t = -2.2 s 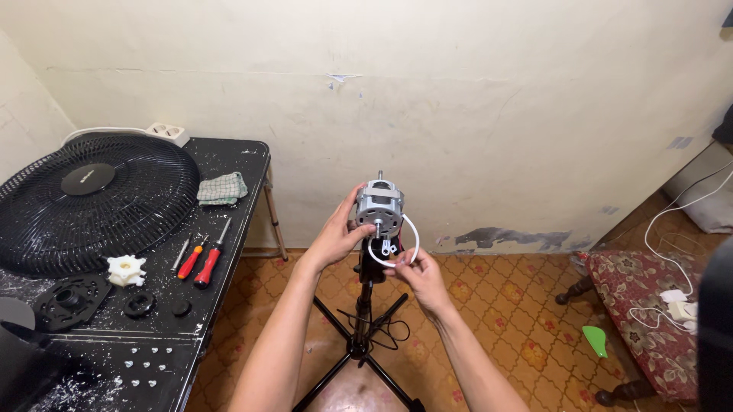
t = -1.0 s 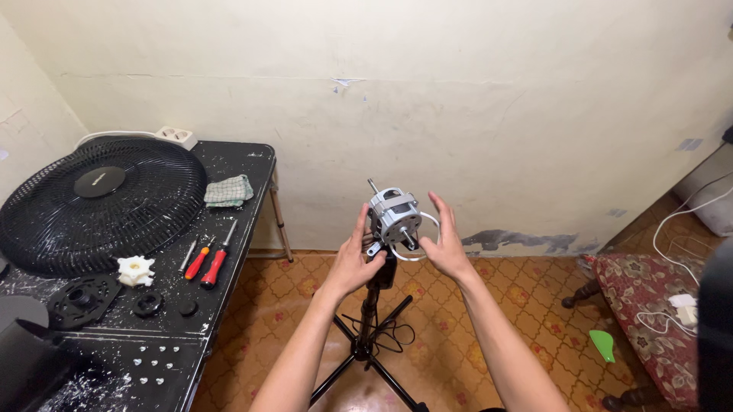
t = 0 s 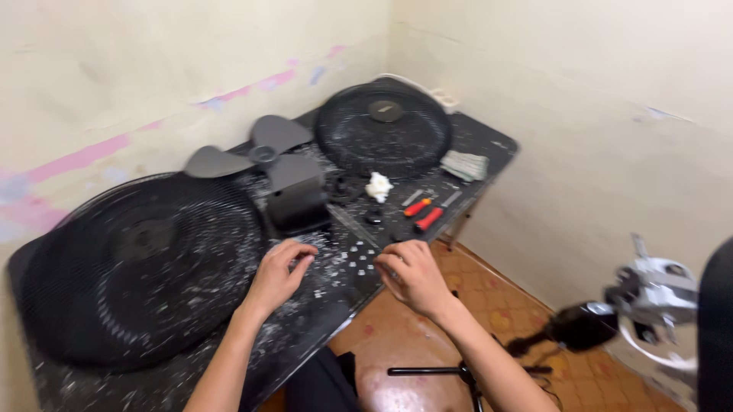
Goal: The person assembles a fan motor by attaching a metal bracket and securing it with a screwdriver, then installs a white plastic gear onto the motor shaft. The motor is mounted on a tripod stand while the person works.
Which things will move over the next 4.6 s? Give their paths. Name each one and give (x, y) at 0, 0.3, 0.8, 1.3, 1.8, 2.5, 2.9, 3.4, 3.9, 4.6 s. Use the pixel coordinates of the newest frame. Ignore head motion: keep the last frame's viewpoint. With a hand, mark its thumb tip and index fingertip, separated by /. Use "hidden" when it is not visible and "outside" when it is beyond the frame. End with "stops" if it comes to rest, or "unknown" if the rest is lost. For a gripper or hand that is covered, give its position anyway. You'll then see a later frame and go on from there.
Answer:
small silver bolt: hidden hidden hidden hidden (292, 254) (561, 299) (591, 335) (593, 323) (589, 339) (613, 347)
left hand: (311, 256)/(315, 250) (270, 276)/(280, 266) (299, 297)/(293, 277) (301, 304)/(296, 284) (299, 304)/(294, 287) (478, 252)/(509, 256) (566, 279)/(644, 294) (563, 265)/(637, 273) (567, 279)/(630, 294) (602, 345)/(615, 340)
right hand: (379, 271)/(378, 261) (322, 279)/(317, 265) (306, 285)/(300, 264) (291, 254)/(284, 237) (296, 256)/(298, 254) (570, 306)/(565, 301) (599, 345)/(607, 333) (610, 373)/(619, 350) (601, 359)/(604, 332) (609, 352)/(616, 346)

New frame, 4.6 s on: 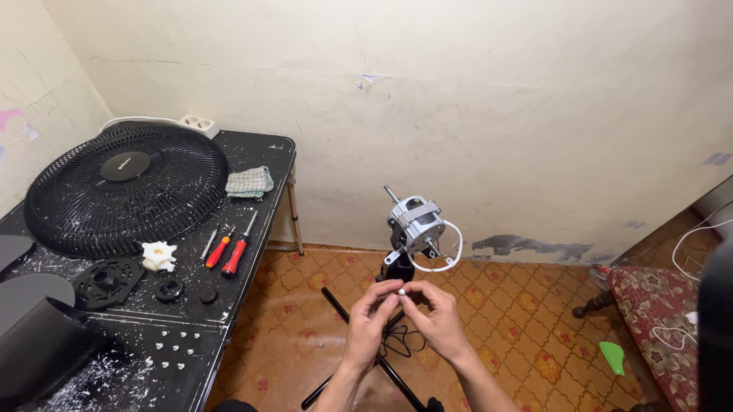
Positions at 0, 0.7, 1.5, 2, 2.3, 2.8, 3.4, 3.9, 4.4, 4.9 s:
small silver bolt: (401, 293) (381, 306) (376, 301) (372, 298) (376, 310) (377, 320) hidden hidden (400, 299) hidden
left hand: (393, 297)/(400, 285) (338, 272)/(376, 262) (356, 272)/(391, 261) (351, 271)/(384, 257) (350, 273)/(388, 256) (355, 278)/(393, 264) (352, 281)/(392, 269) (372, 283)/(395, 275) (395, 296)/(400, 298) (360, 238)/(369, 247)
right hand: (401, 298)/(403, 290) (388, 311)/(387, 304) (385, 313)/(377, 297) (386, 313)/(382, 299) (387, 312)/(378, 297) (383, 327)/(383, 315) (378, 319)/(373, 304) (398, 309)/(395, 296) (403, 303)/(404, 293) (435, 251)/(432, 243)

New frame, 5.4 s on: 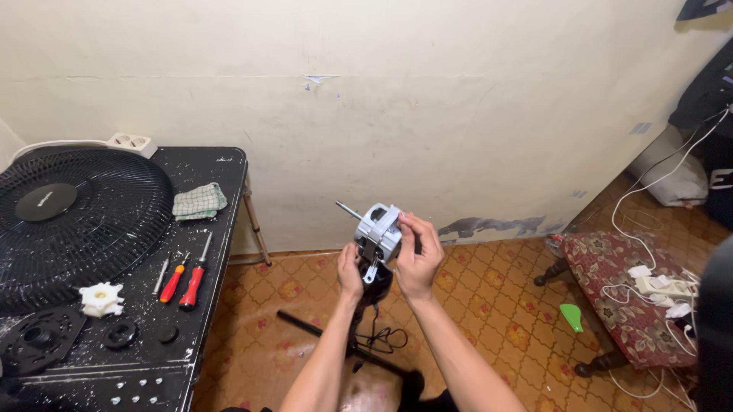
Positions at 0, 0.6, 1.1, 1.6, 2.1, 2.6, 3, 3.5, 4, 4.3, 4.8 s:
black fan stand: (360, 320) (369, 334) (353, 347) stops
left hand: (349, 245)/(361, 243) (338, 252)/(347, 254) (341, 263)/(343, 255) (349, 260)/(348, 255) (358, 261)/(359, 260) (361, 261)/(364, 257) (362, 260)/(366, 255) (358, 258)/(360, 255) (355, 262)/(359, 259) (361, 268)/(355, 259) (360, 266)/(355, 259)
right hand: (405, 225)/(402, 219) (391, 214)/(385, 210) (411, 271)/(408, 268) (388, 270)/(394, 269) (382, 268)/(388, 269) (385, 264)/(388, 262) (386, 266)/(384, 257) (381, 266)/(382, 255) (377, 268)/(376, 261) stops

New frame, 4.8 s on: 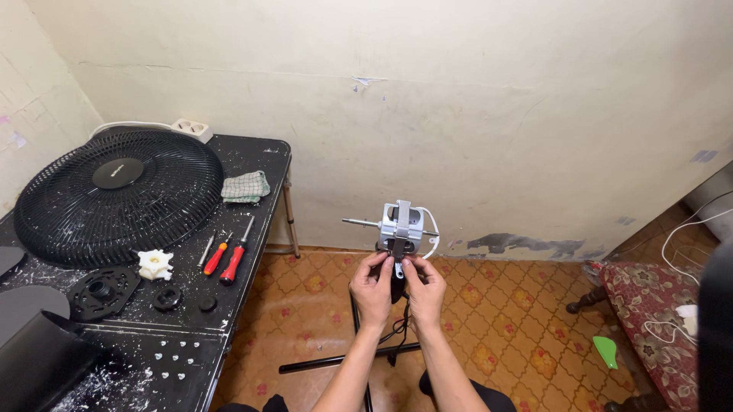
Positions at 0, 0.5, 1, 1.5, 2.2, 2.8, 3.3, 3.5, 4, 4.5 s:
left hand: (390, 261)/(386, 254) (376, 255)/(388, 252) (369, 243)/(388, 251) (383, 249)/(395, 253) stops

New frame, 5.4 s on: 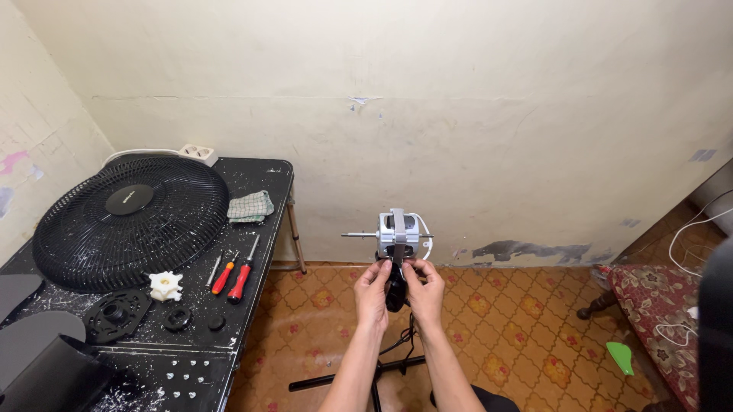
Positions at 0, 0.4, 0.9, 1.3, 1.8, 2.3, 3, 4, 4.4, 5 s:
red screwdriver with orange collar: (225, 276) (225, 276) (225, 276) (225, 276) (225, 276) (215, 274) (210, 234) (364, 274) (367, 272) (371, 268)
left hand: (387, 263)/(390, 260) (386, 265)/(389, 261) (362, 262)/(382, 261) (365, 259)/(393, 261) (310, 282)/(323, 281) (214, 280)/(211, 276) (217, 242)/(213, 244) (359, 277)/(373, 269) (362, 275)/(374, 269) (367, 273)/(377, 264)
right hand: (405, 266)/(404, 264) (405, 266)/(403, 265) (385, 266)/(403, 263) (392, 266)/(411, 264) (399, 267)/(416, 263) (392, 266)/(410, 263) (391, 269)/(411, 263) (389, 264)/(408, 260) (394, 268)/(405, 258) (417, 265)/(414, 258)

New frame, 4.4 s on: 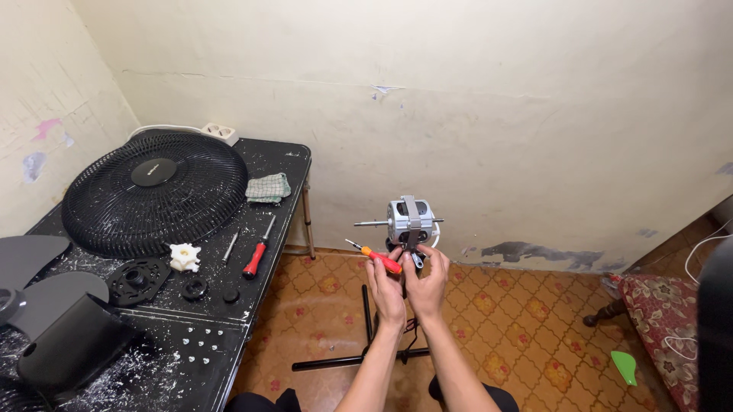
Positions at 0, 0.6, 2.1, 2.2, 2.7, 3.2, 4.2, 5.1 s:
silver fan motor: (410, 221) (416, 223) (413, 225) (410, 227) (410, 229) (411, 230) (417, 236) (419, 235)
red screwdriver with orange collar: (379, 259) (383, 255) (457, 264) (460, 267) (449, 271) (445, 271) (437, 284) (438, 281)
left hand: (374, 261)/(386, 256) (380, 259)/(390, 251) (360, 251)/(378, 244) (358, 247)/(378, 243) (359, 244)/(376, 243) (358, 245)/(376, 242) (405, 267)/(390, 255) (404, 265)/(391, 254)
right hand: (406, 256)/(418, 248) (429, 255)/(426, 249) (471, 279)/(474, 264) (475, 282)/(477, 266) (464, 286)/(468, 271) (460, 285)/(464, 271) (448, 291)/(439, 277) (442, 285)/(440, 274)

